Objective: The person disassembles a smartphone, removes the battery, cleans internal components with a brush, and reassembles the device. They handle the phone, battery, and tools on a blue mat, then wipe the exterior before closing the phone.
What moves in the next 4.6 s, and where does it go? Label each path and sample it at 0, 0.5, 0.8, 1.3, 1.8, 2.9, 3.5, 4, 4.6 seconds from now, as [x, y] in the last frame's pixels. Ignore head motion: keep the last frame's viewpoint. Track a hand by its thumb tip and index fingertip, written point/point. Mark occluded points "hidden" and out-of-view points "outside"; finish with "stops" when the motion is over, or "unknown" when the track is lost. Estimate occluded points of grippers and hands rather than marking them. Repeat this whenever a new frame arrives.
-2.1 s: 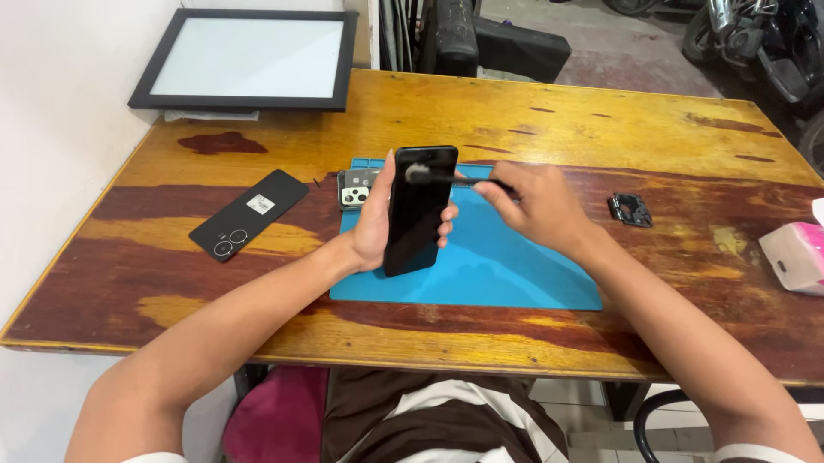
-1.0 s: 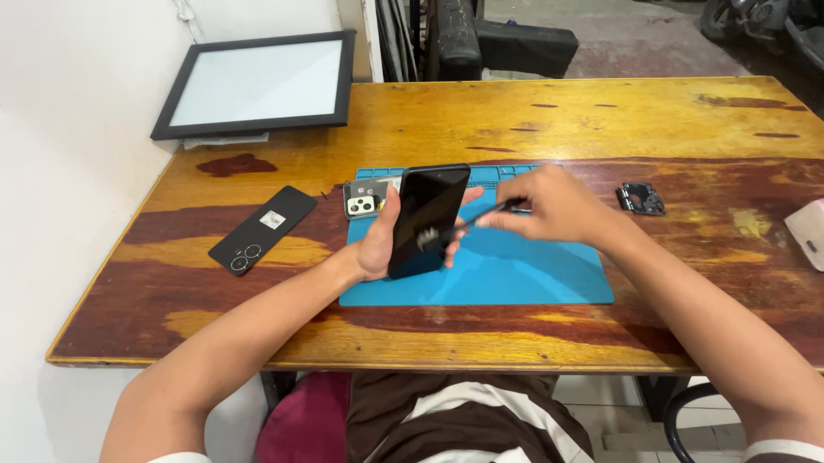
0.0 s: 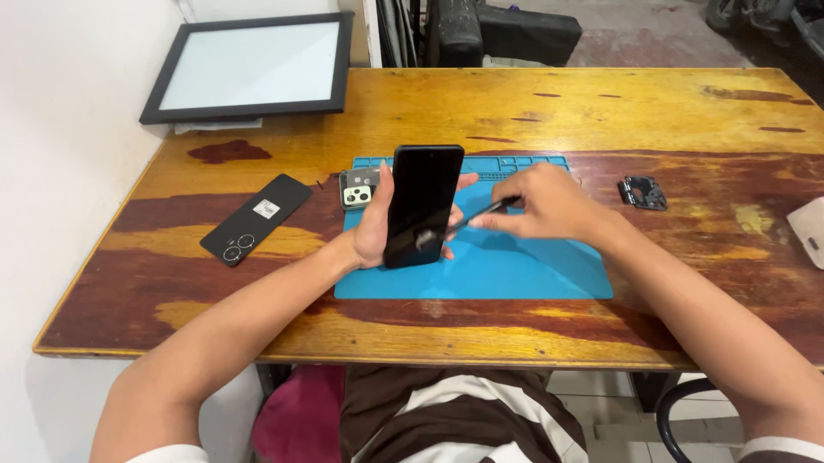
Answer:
black smartphone with open back: [422, 206] [417, 201] [418, 203] [433, 204] [456, 249] [452, 257] [454, 266] [451, 272] [423, 267]
black-handled cleaning brush: [472, 219] [514, 183] [511, 197] [506, 217] [533, 222] [520, 237] stops
silver precision screwdriver: hidden hidden hidden [530, 178] [530, 178] [530, 178] [530, 178] [540, 181] [502, 192]
left hand: [374, 161]/[474, 176] [370, 151]/[463, 170] [373, 157]/[465, 171] [433, 167]/[478, 176] [467, 292]/[462, 218] [459, 294]/[468, 229] [467, 303]/[473, 239] [457, 305]/[466, 246] [431, 306]/[448, 244]
right hand: [479, 222]/[493, 207] [484, 195]/[507, 197] [486, 210]/[506, 204] [519, 218]/[543, 202] [546, 236]/[563, 224] [514, 255]/[513, 245] [534, 220]/[533, 213] [533, 186]/[539, 173] [481, 218]/[492, 189]

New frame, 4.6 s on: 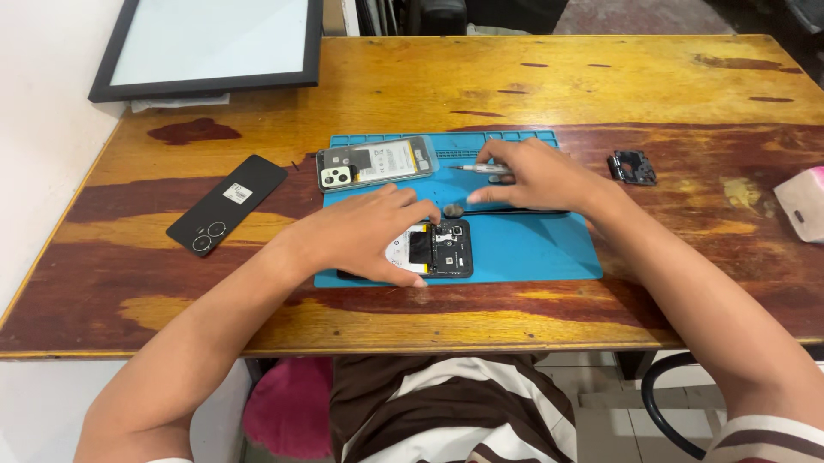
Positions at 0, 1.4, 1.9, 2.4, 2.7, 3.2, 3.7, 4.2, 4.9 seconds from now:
black-handled cleaning brush: [507, 212] [512, 214] [522, 204] [472, 196] stops
silver precision screwdriver: [489, 168] [496, 186] [498, 180] [494, 174] [479, 179] [469, 181] [468, 184] [471, 184] [488, 151]
left hand: [418, 288]/[434, 224] [413, 240]/[408, 211] [408, 204]/[405, 199] [404, 178]/[396, 182] [406, 181]/[404, 182] [418, 158]/[414, 184] [419, 161]/[416, 188] [420, 164]/[418, 185] [438, 184]/[430, 195]
right hand: [468, 196]/[478, 165] [487, 218]/[491, 201] [494, 203]/[488, 175] [486, 187]/[488, 169] [472, 190]/[473, 172] [468, 192]/[462, 170] [464, 193]/[456, 173] [465, 193]/[458, 170] [479, 160]/[506, 123]

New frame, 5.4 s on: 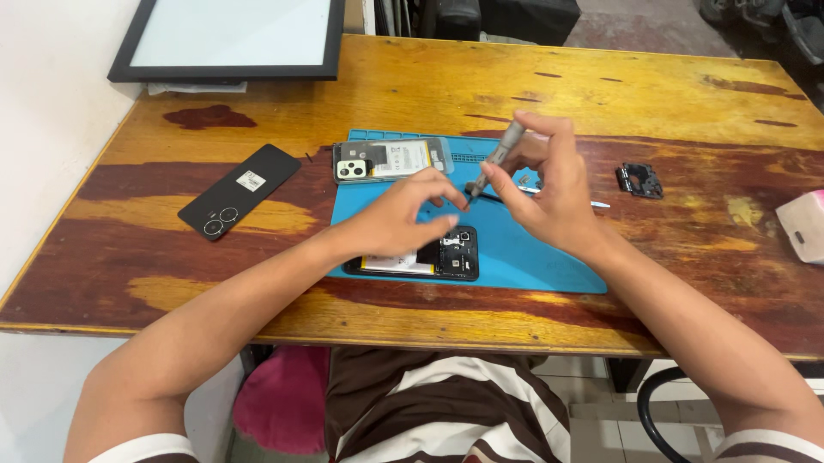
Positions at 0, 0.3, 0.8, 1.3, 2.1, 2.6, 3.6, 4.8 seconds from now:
silver precision screwdriver: [498, 154] [476, 177] [469, 187] [465, 201] [481, 197] [476, 200] [482, 198] [504, 185]
left hand: [453, 226]/[462, 211] [451, 260]/[469, 231] [450, 262]/[465, 234] [449, 260]/[466, 233] [412, 201]/[422, 184] [413, 215]/[413, 207] [410, 204]/[405, 205] [433, 195]/[429, 196]
right hand: [486, 169]/[519, 117] [469, 198]/[474, 145] [466, 210]/[464, 164] [468, 217]/[461, 181] [494, 201]/[494, 184] [480, 214]/[477, 182] [482, 215]/[484, 170] [496, 203]/[527, 164]

